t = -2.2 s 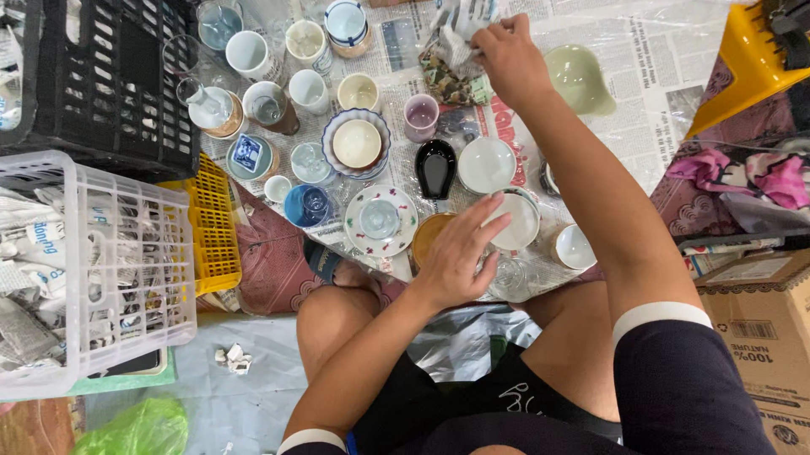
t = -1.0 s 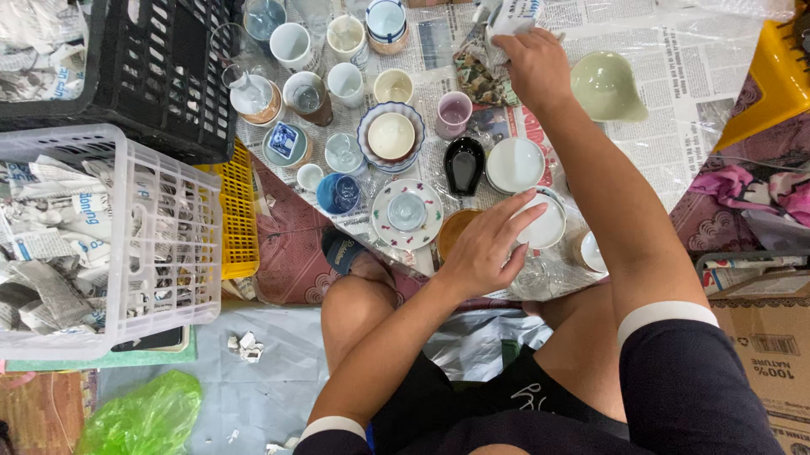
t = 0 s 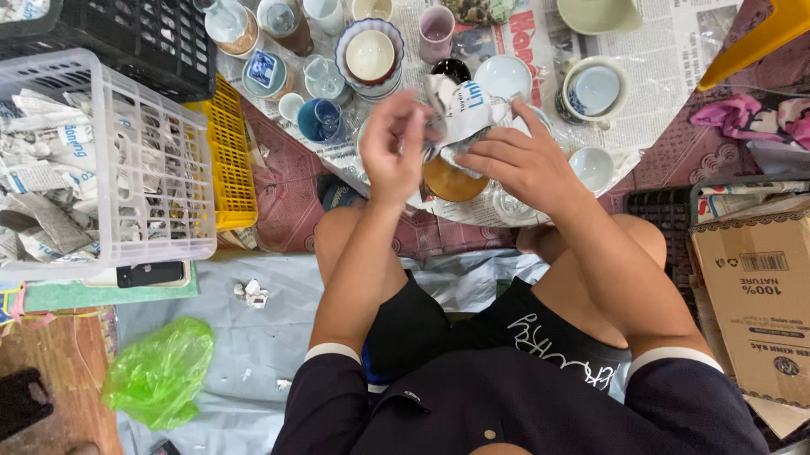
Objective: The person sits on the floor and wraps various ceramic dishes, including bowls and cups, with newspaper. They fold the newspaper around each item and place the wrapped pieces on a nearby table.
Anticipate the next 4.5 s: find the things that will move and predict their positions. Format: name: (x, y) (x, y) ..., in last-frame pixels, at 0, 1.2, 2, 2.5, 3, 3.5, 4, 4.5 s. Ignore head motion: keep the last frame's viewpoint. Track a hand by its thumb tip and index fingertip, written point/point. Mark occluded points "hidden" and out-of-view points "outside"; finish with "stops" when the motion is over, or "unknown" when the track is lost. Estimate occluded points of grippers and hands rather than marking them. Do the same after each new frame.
small blue-and-white bowl in crumpled newspaper: (462, 116) (434, 148) (475, 128) (470, 126) (463, 134) (473, 156) (459, 131) (465, 144)
left hand: (424, 117)/(412, 91) (411, 141)/(419, 109) (491, 193)/(451, 98) (467, 159)/(452, 102) (472, 159)/(451, 107) (472, 178)/(454, 133) (465, 160)/(453, 98) (447, 142)/(473, 110)
right hand: (486, 163)/(460, 156) (459, 189)/(449, 126) (498, 129)/(498, 89) (485, 138)/(498, 98) (495, 134)/(494, 98) (502, 114)/(490, 106) (470, 158)/(469, 145) (477, 148)/(482, 143)

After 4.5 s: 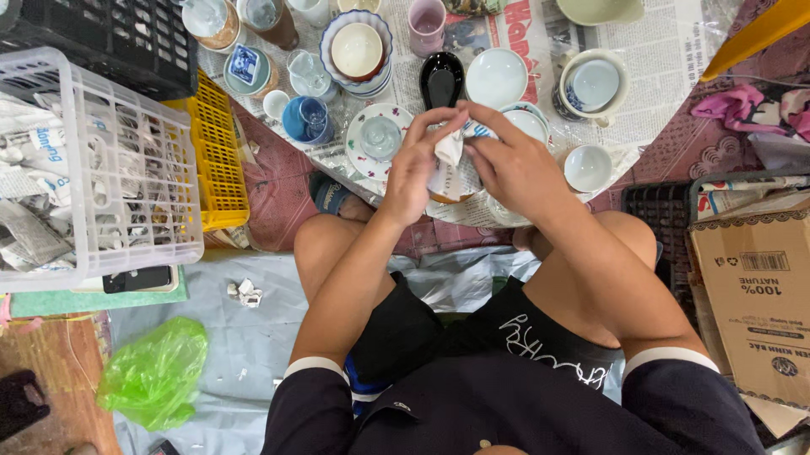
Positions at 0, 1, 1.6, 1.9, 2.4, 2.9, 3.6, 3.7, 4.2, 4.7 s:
small blue-and-white bowl in crumpled newspaper: (456, 154) (444, 158) (442, 163) (442, 165) (442, 161) (437, 158) stops
left hand: (436, 154)/(464, 118) (422, 148)/(432, 112) (403, 152)/(429, 132) (412, 149)/(434, 125) (413, 147)/(430, 107) (417, 142)/(437, 112) (413, 139)/(423, 115) (412, 138)/(420, 115) (415, 143)/(421, 127) (417, 143)/(423, 130)
right hand: (469, 157)/(474, 152) (448, 183)/(447, 142) (455, 191)/(446, 122) (440, 213)/(448, 125) (451, 198)/(428, 163) (459, 183)/(439, 170) (438, 195)/(413, 152) (437, 192)/(413, 149) (446, 198)/(423, 165) (446, 195)/(425, 181)

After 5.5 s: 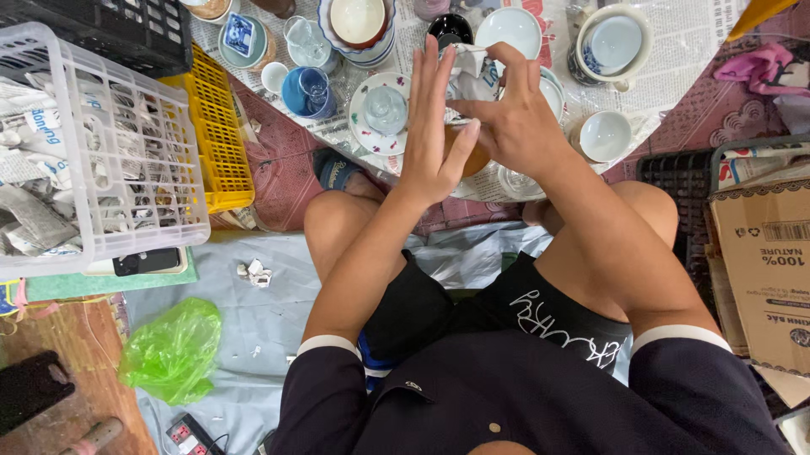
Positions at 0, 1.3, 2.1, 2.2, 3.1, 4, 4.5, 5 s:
small blue-and-white bowl in crumpled newspaper: (471, 81) outside outside outside outside outside outside hidden
newspaper sheet with blue headlines: hidden hidden hidden hidden (55, 204) outside (361, 277) (467, 151)
left hand: (475, 120)/(444, 59) (507, 130)/(505, 65) (257, 255)/(204, 242) (209, 275)/(176, 266) (83, 194)/(65, 189) outside (352, 297)/(343, 280) (465, 165)/(473, 134)
right hand: (474, 124)/(454, 102) outside (306, 277)/(276, 221) (299, 308)/(273, 268) (308, 305)/(283, 296) (304, 305)/(290, 303) (397, 243)/(384, 210) (477, 160)/(473, 133)

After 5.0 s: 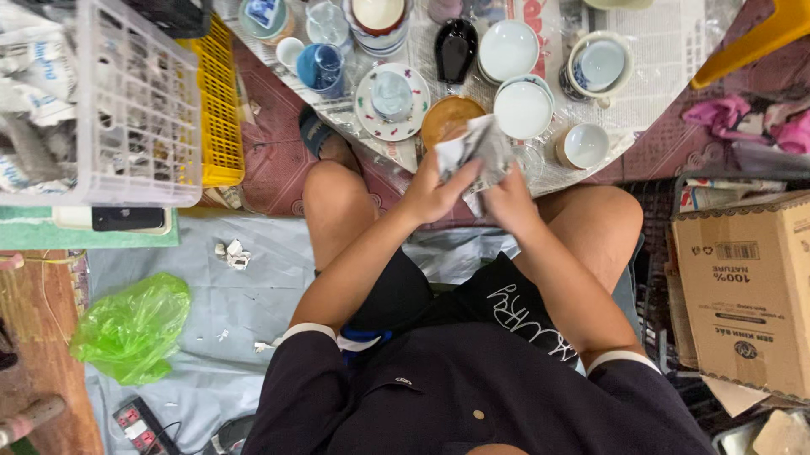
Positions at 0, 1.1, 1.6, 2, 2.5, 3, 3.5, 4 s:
newspaper sheet with blue headlines: (476, 158) (437, 173) (400, 184) (383, 257) (311, 240) (332, 249) (343, 227) (347, 257)
left hand: (478, 164)/(486, 139) (442, 172)/(432, 165) (329, 199)/(324, 186) (340, 278)/(344, 266) (308, 246)/(295, 229) (302, 259)/(296, 245) (235, 225)/(205, 199) (342, 282)/(340, 247)
right hand: (481, 170)/(479, 147) (439, 204)/(441, 150) (460, 161)/(450, 156) (415, 240)/(411, 224) (386, 289)/(413, 227) (423, 245)/(426, 232) (451, 200)/(449, 191) (436, 224)/(442, 204)

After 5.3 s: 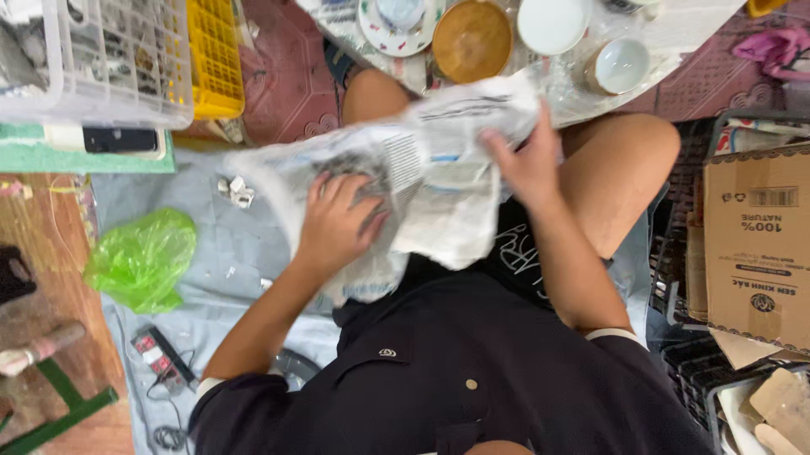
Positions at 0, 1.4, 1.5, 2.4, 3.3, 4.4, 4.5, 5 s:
newspaper sheet with blue headlines: (399, 177) (396, 142) (391, 143) (357, 211) (340, 215) (369, 207) (371, 206) (363, 222)
pale green spouted bowl: hidden outside outside (335, 193) (331, 211) (374, 197) (377, 197) hidden
left hand: (386, 218)/(382, 197) (467, 162)/(477, 88) (467, 163)/(477, 89) (438, 239)/(430, 223) (224, 218)/(218, 214) (384, 251)/(358, 208) (383, 246)/(360, 207) (375, 260)/(365, 224)
right hand: (486, 134)/(515, 94) outside outside (390, 225)/(353, 225) (366, 249)/(347, 247) (375, 166)/(379, 120) (375, 149)/(386, 70) (382, 236)/(352, 222)

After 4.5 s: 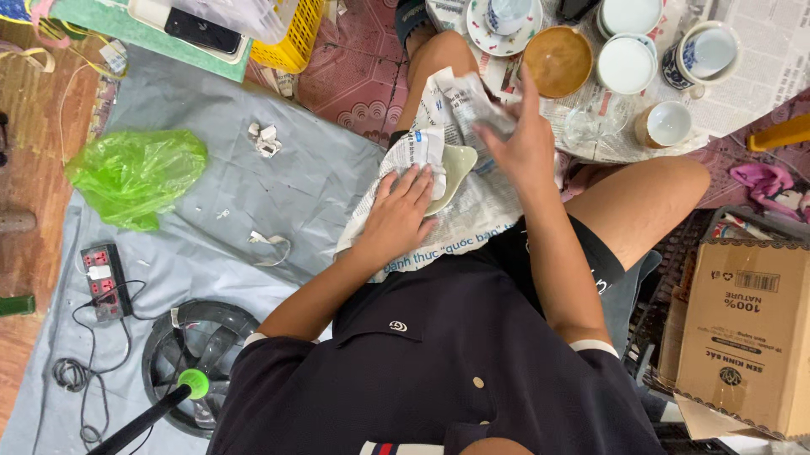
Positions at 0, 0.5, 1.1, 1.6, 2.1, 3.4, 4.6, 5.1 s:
newspaper sheet with blue headlines: (449, 177) (431, 191) (425, 196) (434, 198) (423, 195) (416, 189) (438, 172) (434, 158)
left hand: (436, 222)/(431, 178) (424, 232)/(429, 195) (429, 144)/(435, 116) (431, 151)/(437, 128) (430, 154)/(441, 128) (434, 187)/(436, 180) (431, 203)/(441, 194) (422, 173)/(425, 153)
right hand: (479, 125)/(528, 58) (445, 209)/(425, 186) (414, 222)/(420, 182) (492, 191)/(509, 164) (484, 191)/(479, 178) (423, 201)/(427, 148) (425, 188)/(423, 153) (448, 185)/(448, 143)

